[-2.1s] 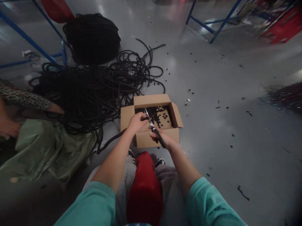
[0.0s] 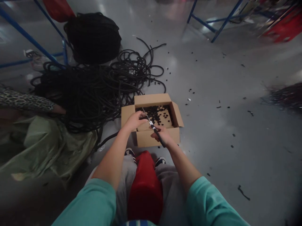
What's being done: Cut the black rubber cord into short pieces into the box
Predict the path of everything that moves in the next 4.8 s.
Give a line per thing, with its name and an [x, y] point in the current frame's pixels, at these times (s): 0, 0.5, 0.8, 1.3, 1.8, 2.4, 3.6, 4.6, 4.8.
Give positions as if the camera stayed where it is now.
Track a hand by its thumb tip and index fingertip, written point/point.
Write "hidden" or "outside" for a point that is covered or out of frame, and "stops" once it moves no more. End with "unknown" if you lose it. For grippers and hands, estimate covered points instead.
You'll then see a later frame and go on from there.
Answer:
long black rubber cord: [118, 133] [118, 135] [116, 138] [115, 141] [114, 143] [111, 149] [111, 148] [115, 141] [116, 139]

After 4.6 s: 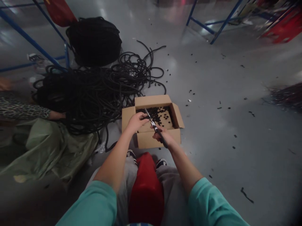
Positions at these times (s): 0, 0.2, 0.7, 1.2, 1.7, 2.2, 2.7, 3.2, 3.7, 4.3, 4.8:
long black rubber cord: [116, 143] [117, 140] [118, 139] [118, 138] [123, 128] [125, 128] [125, 128] [126, 130] [126, 130] [124, 132] [126, 129]

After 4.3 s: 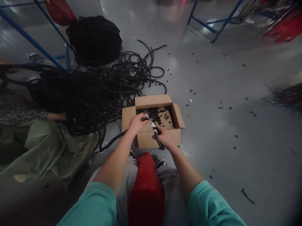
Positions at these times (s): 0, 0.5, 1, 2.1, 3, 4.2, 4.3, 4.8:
long black rubber cord: [124, 132] [126, 130] [125, 130] [127, 131] [126, 130] [115, 141] [116, 138] [112, 141]

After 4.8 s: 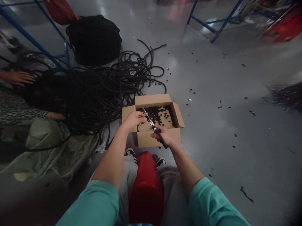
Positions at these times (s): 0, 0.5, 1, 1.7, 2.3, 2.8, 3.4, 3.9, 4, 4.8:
long black rubber cord: [113, 139] [114, 136] [117, 128] [115, 130] [112, 142] [132, 135] [134, 131] [116, 138] [118, 133] [123, 128]
left hand: [147, 120]/[146, 120] [146, 121]/[145, 118] [146, 122]/[147, 122] [146, 118]/[145, 119] [148, 114]/[146, 119] [146, 116]/[145, 115] [147, 118]/[145, 117] [148, 121]/[148, 118] [148, 120]/[148, 118] [148, 118]/[149, 115]

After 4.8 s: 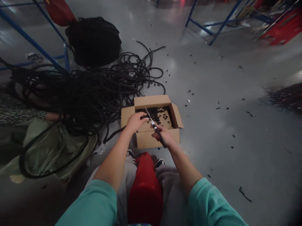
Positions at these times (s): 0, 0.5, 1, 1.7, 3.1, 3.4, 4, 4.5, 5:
long black rubber cord: [122, 129] [119, 130] [115, 134] [115, 138] [111, 145] [112, 144] [119, 135] [119, 136] [119, 131]
left hand: [147, 119]/[148, 116] [147, 121]/[149, 120] [147, 119]/[146, 122] [149, 116]/[146, 122] [147, 119]/[145, 118] [147, 122]/[145, 119] [148, 122]/[146, 120] stops

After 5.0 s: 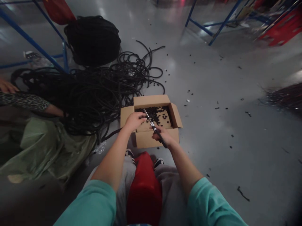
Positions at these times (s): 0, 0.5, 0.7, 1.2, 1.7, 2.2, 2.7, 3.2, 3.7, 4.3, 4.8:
long black rubber cord: [118, 131] [114, 136] [114, 137] [112, 143] [112, 145] [131, 137] [111, 145] [130, 135] [111, 143] [115, 138] [120, 134]
left hand: [146, 119]/[147, 118] [147, 119]/[145, 123] [146, 118]/[143, 123] [149, 118]/[146, 124] [146, 118]/[147, 123] [148, 119]/[147, 122] [148, 118]/[147, 122] [146, 116]/[145, 118] stops

